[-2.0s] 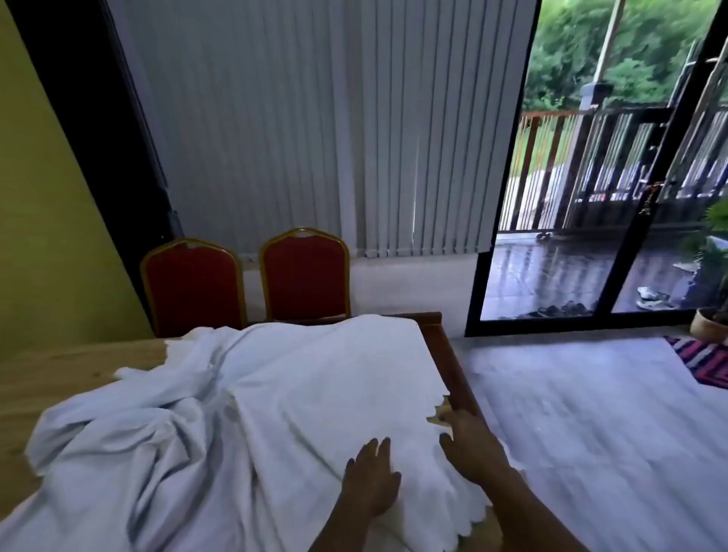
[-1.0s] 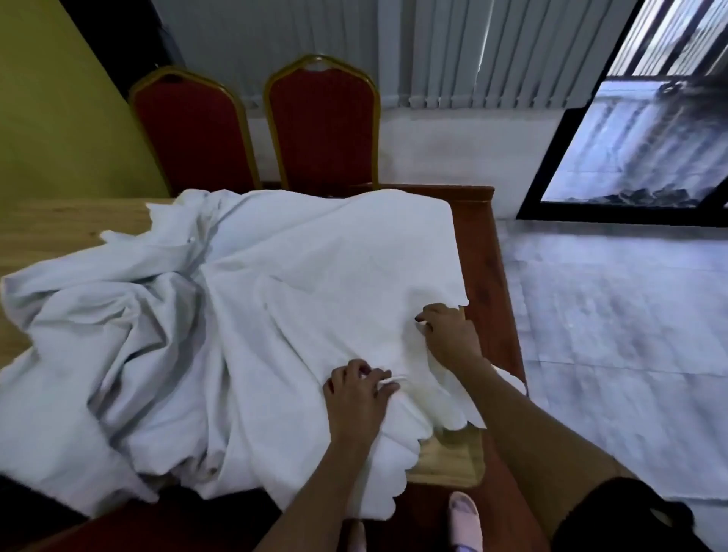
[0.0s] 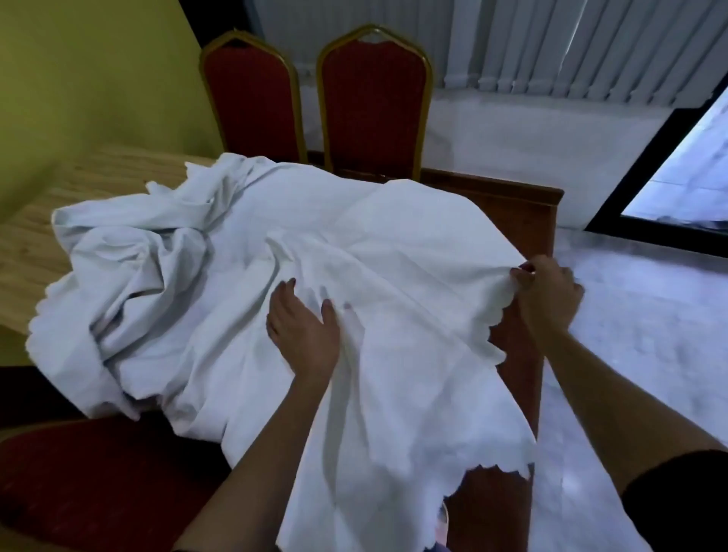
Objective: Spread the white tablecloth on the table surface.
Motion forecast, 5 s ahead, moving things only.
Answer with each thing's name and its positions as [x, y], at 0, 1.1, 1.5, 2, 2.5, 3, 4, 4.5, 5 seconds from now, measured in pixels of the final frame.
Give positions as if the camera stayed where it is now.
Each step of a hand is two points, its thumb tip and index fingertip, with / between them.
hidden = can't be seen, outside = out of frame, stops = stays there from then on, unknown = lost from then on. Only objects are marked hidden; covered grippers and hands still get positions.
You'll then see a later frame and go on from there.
white tablecloth: [267, 290] [278, 303] [277, 298] [310, 268] [310, 268] [310, 268] [305, 227] [253, 231] [243, 274]
left hand: [325, 302]/[293, 284] [396, 379]/[401, 356] [391, 403]/[369, 368] [270, 364]/[257, 329] outside outside [53, 256]/[67, 258] outside [11, 268]/[32, 249]
right hand: [523, 269]/[527, 273] [528, 309]/[555, 307] [421, 330]/[443, 305] [336, 332]/[353, 301] [57, 370]/[93, 321] [86, 267]/[108, 240] [110, 173]/[120, 169] [58, 185]/[78, 170] [2, 261]/[48, 263]

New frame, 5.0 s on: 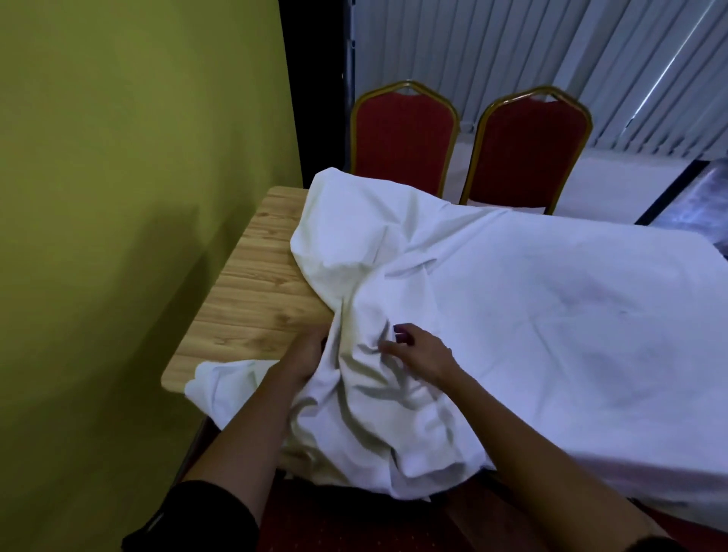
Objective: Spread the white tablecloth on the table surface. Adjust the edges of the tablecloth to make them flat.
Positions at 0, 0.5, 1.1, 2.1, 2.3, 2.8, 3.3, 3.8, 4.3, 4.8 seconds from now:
white tablecloth: [483, 324] [489, 337] [433, 327] [445, 305] [459, 307] [485, 329] [440, 319] [439, 342] [441, 344] [435, 344]
left hand: [353, 350]/[346, 322] [331, 355]/[340, 360] [168, 310]/[156, 292] [284, 247]/[292, 250] [276, 223]/[286, 235] [338, 215]/[343, 230] [225, 118]/[229, 120] [263, 214]/[259, 220] [265, 166]/[264, 166] [273, 188]/[271, 189]
right hand: [379, 341]/[389, 337] [379, 327]/[381, 316] [286, 375]/[306, 351] [290, 198]/[316, 204] [310, 219]/[313, 222] [326, 207]/[336, 219] [314, 220]/[320, 216] [266, 253]/[288, 239] [270, 215]/[290, 201] [272, 239]/[290, 224]

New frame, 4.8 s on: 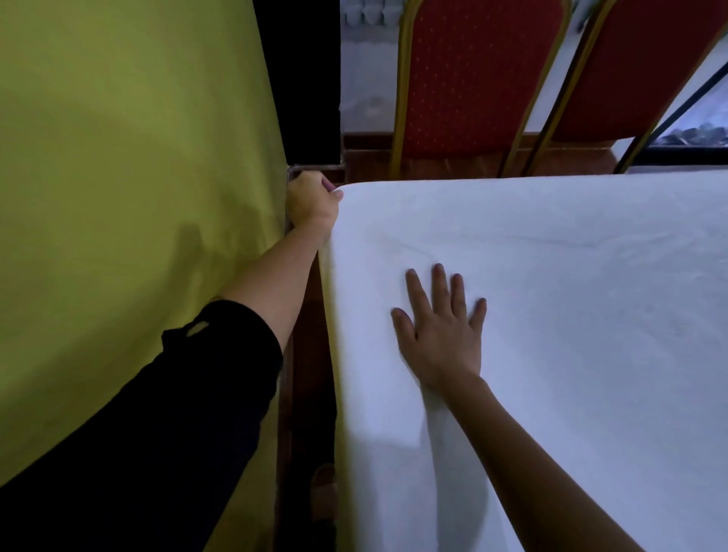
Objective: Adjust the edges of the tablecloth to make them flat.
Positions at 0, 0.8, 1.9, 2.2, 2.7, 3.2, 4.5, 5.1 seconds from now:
white tablecloth: [569, 359] [518, 300] [509, 282] [497, 276] [511, 282] [504, 280] [639, 457] outside
left hand: [334, 192]/[330, 193] [328, 238]/[334, 214] [307, 338]/[311, 338] [310, 237]/[304, 200] [334, 226]/[351, 224] [318, 212]/[326, 199] [376, 491]/[344, 445] outside
right hand: [400, 311]/[415, 271] [365, 233]/[375, 204] [349, 212]/[367, 183] [350, 209]/[370, 181] [350, 209]/[370, 182] [351, 211]/[368, 183] outside/[433, 484] outside

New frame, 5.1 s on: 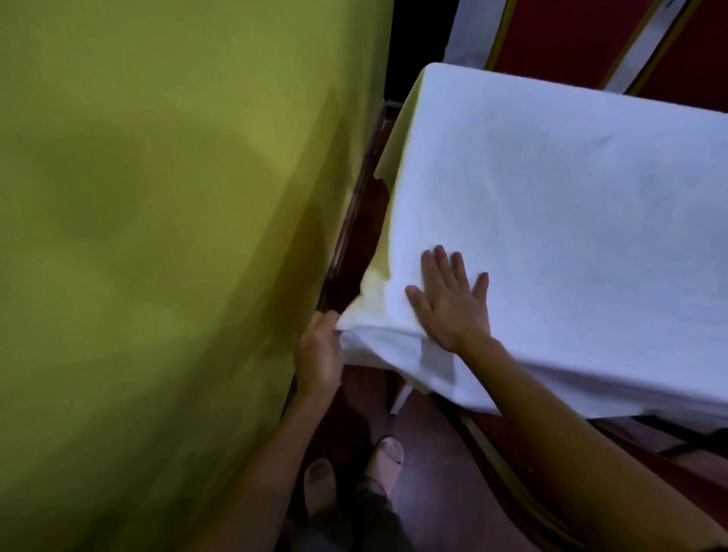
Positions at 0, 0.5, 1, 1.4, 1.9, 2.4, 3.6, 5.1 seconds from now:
white tablecloth: [580, 245] [565, 259] [562, 247] [555, 253] [558, 256] [558, 256] [629, 220] [629, 220]
left hand: [336, 333]/[340, 330] [383, 359]/[369, 316] [319, 405]/[325, 399] [383, 365]/[366, 358] [400, 360]/[393, 358] [385, 360]/[349, 328] [400, 318]/[388, 280] outside
right hand: [414, 286]/[431, 250] [409, 296]/[426, 259] [403, 292]/[420, 253] [406, 294]/[423, 256] [408, 295]/[424, 258] [407, 290]/[424, 253] [447, 335]/[451, 307] outside

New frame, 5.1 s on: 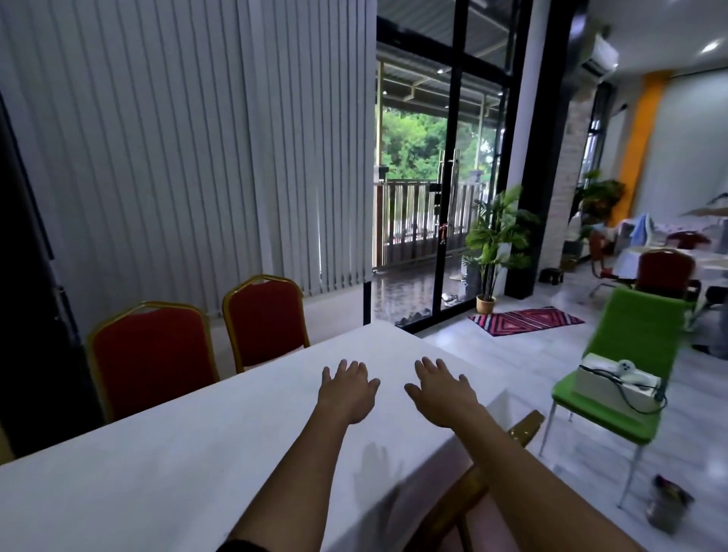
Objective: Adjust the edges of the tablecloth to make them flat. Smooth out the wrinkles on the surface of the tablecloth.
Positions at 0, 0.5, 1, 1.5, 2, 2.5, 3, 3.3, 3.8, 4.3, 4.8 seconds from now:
white tablecloth: [233, 467] [233, 467] [233, 467] [233, 467] [372, 405] [400, 380] [378, 397] [376, 398] [383, 396] [381, 388] [381, 389]
left hand: [374, 378]/[359, 364] [429, 360]/[416, 350] [451, 342]/[440, 336] [473, 379]/[459, 370] [489, 385]/[471, 377] [498, 365]/[477, 358] [489, 381]/[471, 370] [489, 384]/[471, 373] [489, 380]/[474, 368] stops
right hand: [409, 381]/[418, 358] [457, 370]/[460, 353] [474, 344]/[476, 333] [500, 375]/[497, 372] [511, 392]/[505, 393] [514, 356]/[513, 356] [502, 381]/[498, 394] [515, 403]/[513, 405] [542, 419]/[539, 422] [515, 402]/[521, 407] [522, 406]/[511, 391]

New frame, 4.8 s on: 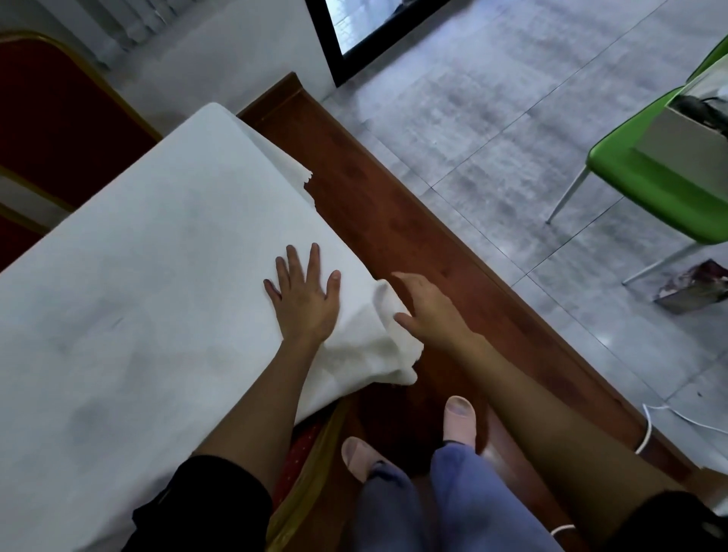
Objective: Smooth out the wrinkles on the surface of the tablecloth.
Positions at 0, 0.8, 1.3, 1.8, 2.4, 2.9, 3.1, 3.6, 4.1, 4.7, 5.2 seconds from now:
white tablecloth: [142, 313] [162, 309] [165, 306] [168, 317] [134, 343] [134, 343] [134, 343] [147, 304] [142, 264] [149, 294] [170, 324]
left hand: [335, 274]/[312, 246] [339, 275]/[314, 247] [338, 273]/[312, 248] [320, 289]/[285, 274] [286, 287]/[264, 277] [260, 236]/[246, 246] [248, 212]/[236, 229] [219, 130]/[197, 143] [191, 100]/[172, 107] [205, 110]/[180, 112] [213, 118]/[188, 120]
right hand: [397, 315]/[393, 277] [456, 317]/[460, 313] [363, 343]/[374, 336] [420, 309]/[414, 280] [300, 258]/[291, 225] [264, 210]/[254, 192] [257, 190]/[239, 171] [240, 128]/[228, 115] [259, 103]/[263, 98] [228, 118]/[229, 127] [304, 157]/[314, 155]

